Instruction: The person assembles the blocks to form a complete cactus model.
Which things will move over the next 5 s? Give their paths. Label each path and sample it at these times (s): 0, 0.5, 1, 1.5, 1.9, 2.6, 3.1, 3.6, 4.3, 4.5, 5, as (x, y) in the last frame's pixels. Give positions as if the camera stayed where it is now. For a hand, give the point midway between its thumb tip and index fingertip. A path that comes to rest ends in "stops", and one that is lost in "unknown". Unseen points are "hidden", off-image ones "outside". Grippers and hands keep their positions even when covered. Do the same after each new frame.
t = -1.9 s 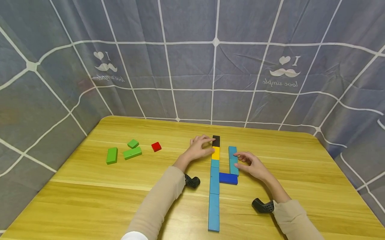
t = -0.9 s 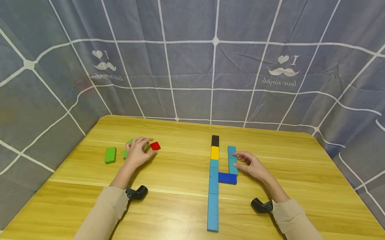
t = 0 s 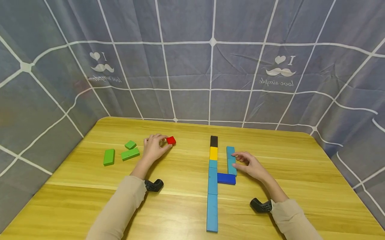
small red square block: (171, 141) (193, 135) (202, 134) (206, 134) (206, 134) (212, 133) stops
left hand: (168, 141) (190, 136) (199, 134) (202, 134) (204, 136) (211, 135) (212, 136) (213, 136) (193, 130) (178, 132) (142, 143)

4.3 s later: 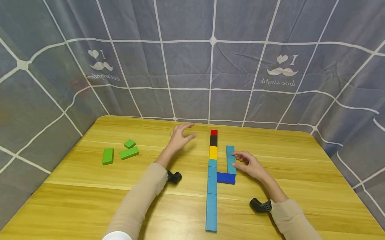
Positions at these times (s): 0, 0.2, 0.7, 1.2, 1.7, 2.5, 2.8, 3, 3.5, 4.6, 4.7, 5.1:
green rectangular block: (129, 153) (129, 153) (129, 153) (129, 153) (133, 151) (192, 156) (198, 158) stops
left hand: (193, 129) (178, 131) (141, 142) (125, 154) (128, 153) (188, 157) (194, 159) (196, 159) (197, 158) (125, 148) (118, 149) (106, 154)

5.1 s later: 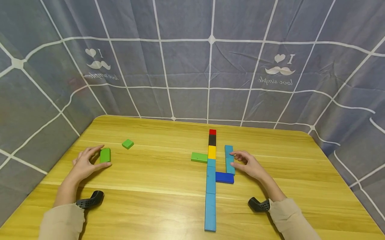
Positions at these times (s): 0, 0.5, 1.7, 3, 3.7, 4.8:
green rectangular block: (105, 156) (106, 156) (175, 137) (194, 143) (195, 146) (195, 147)
left hand: (104, 154) (102, 156) (173, 138) (191, 140) (192, 142) (184, 137)

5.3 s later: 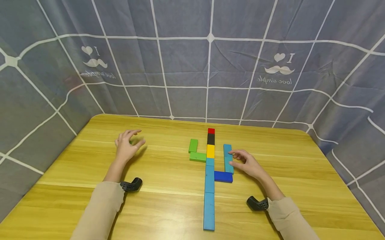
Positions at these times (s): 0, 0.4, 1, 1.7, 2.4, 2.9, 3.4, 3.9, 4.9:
small green square block: (126, 143) (126, 143) (126, 143) (129, 144) (167, 135) (184, 134) (190, 134) (192, 135) hidden
left hand: (141, 136) (120, 142) (122, 143) (124, 144) (163, 135) (180, 134) (186, 134) (188, 133) unknown

